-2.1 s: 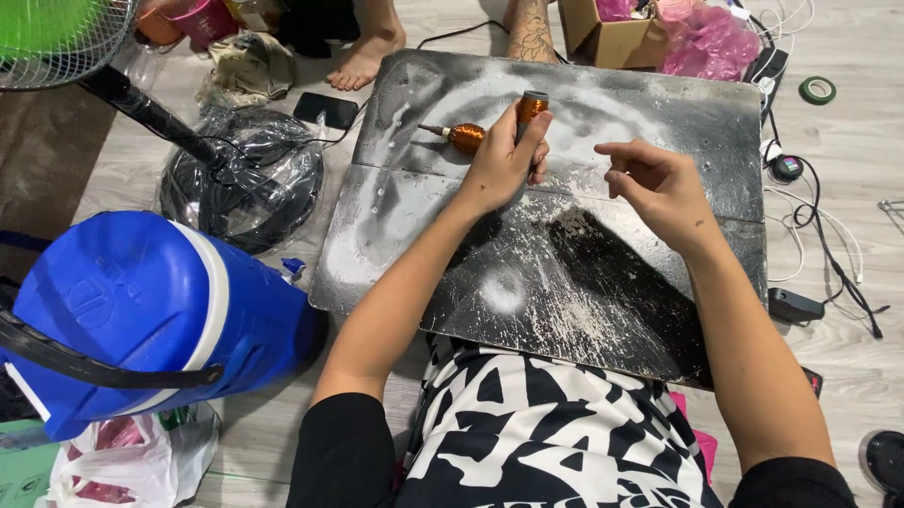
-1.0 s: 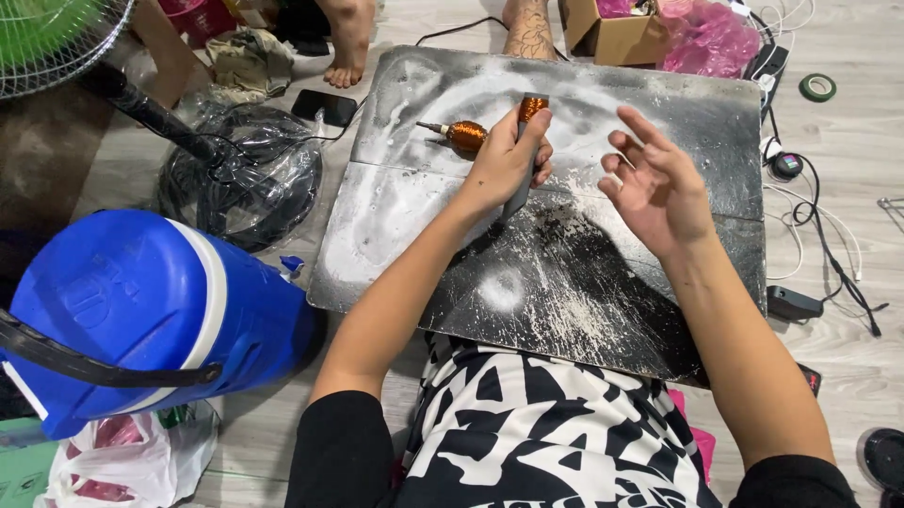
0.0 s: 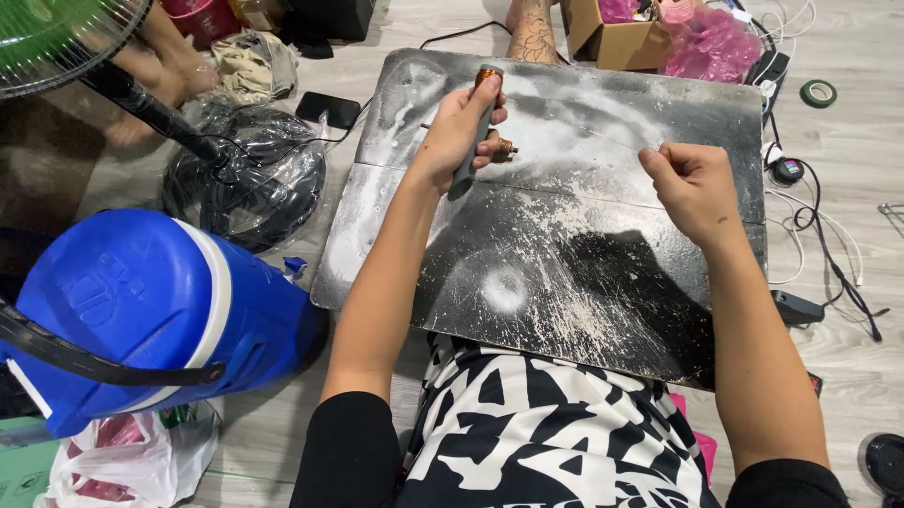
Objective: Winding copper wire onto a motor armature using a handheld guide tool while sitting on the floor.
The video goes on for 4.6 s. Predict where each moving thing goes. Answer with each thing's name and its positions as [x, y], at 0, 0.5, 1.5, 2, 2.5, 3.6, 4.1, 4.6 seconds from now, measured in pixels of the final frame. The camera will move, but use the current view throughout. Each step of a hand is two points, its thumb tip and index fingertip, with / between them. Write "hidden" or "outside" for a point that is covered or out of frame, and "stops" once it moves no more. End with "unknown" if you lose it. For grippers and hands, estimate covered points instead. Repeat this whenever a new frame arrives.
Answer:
gray tube with copper wire coil: [476, 130] [439, 118] [566, 159] [502, 91] [363, 64] [583, 138] [574, 153] [571, 229]
left hand: [495, 79]/[501, 106] [450, 61]/[461, 87] [600, 158]/[575, 185] [528, 84]/[526, 111] outside/[379, 8] [617, 148]/[591, 147] [607, 157]/[582, 171] [576, 248]/[562, 253]
right hand: [649, 156]/[666, 192] [652, 150]/[674, 188] [601, 166]/[611, 163] [605, 179]/[639, 163] [626, 172]/[659, 153] [647, 187]/[628, 151] [608, 181]/[611, 177] [602, 186]/[603, 185]

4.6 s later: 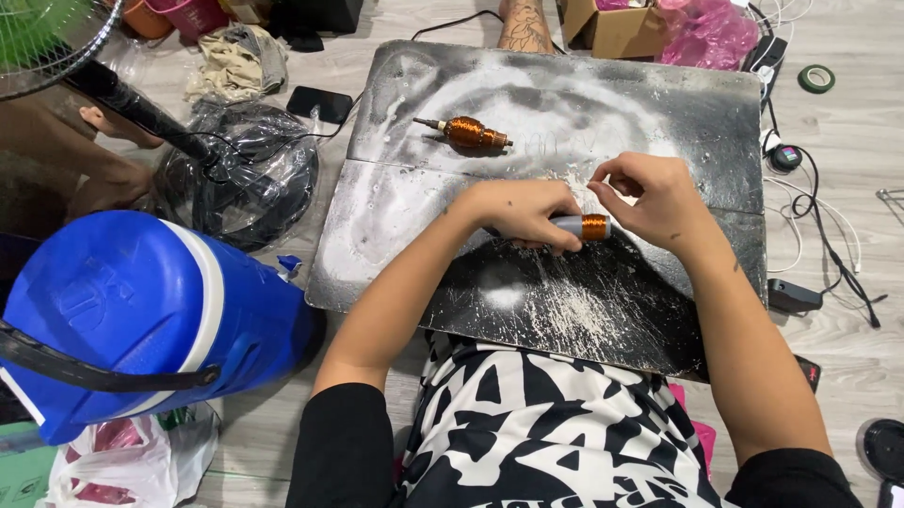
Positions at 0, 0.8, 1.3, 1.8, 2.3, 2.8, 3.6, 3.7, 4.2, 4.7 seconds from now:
gray tube with copper wire coil: [569, 226] [563, 219] [568, 225] [559, 167] [563, 229] [554, 155] [556, 174] [553, 160] [549, 219] [544, 165]
left hand: [574, 244]/[560, 250] [560, 232]/[546, 234] [571, 243]/[556, 246] [567, 180]/[552, 192] [564, 248]/[552, 250] [568, 178]/[545, 189] [567, 190]/[550, 187] [566, 180]/[553, 187] [546, 234]/[545, 225] [551, 184]/[541, 191]
right hand: [600, 182]/[601, 180] [604, 197]/[602, 193] [595, 203]/[588, 195] [597, 197]/[591, 192] [589, 200]/[589, 196] [594, 192]/[590, 183] [591, 197]/[590, 195] [589, 195]/[587, 193] [584, 199]/[583, 196] [580, 197]/[579, 193]

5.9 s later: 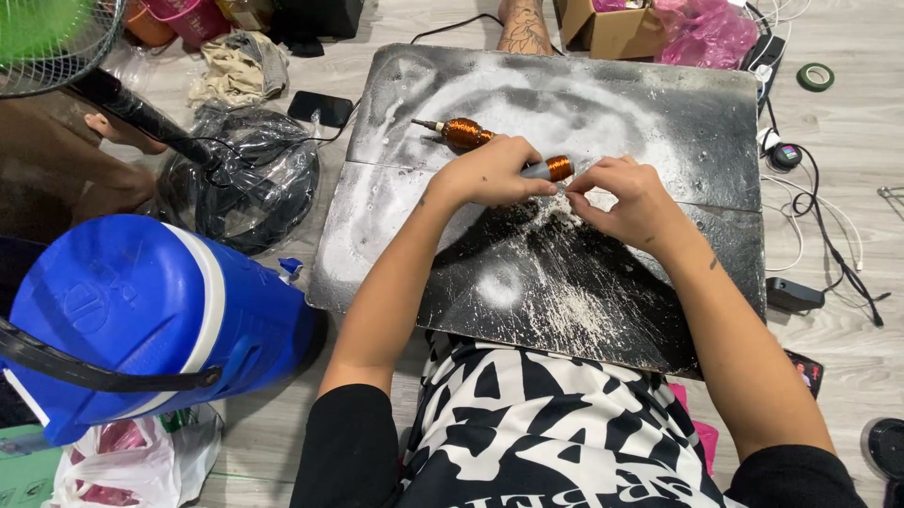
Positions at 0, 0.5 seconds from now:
gray tube with copper wire coil: [538, 171] [550, 209]
left hand: [548, 187]/[531, 189] [567, 225]/[543, 236]

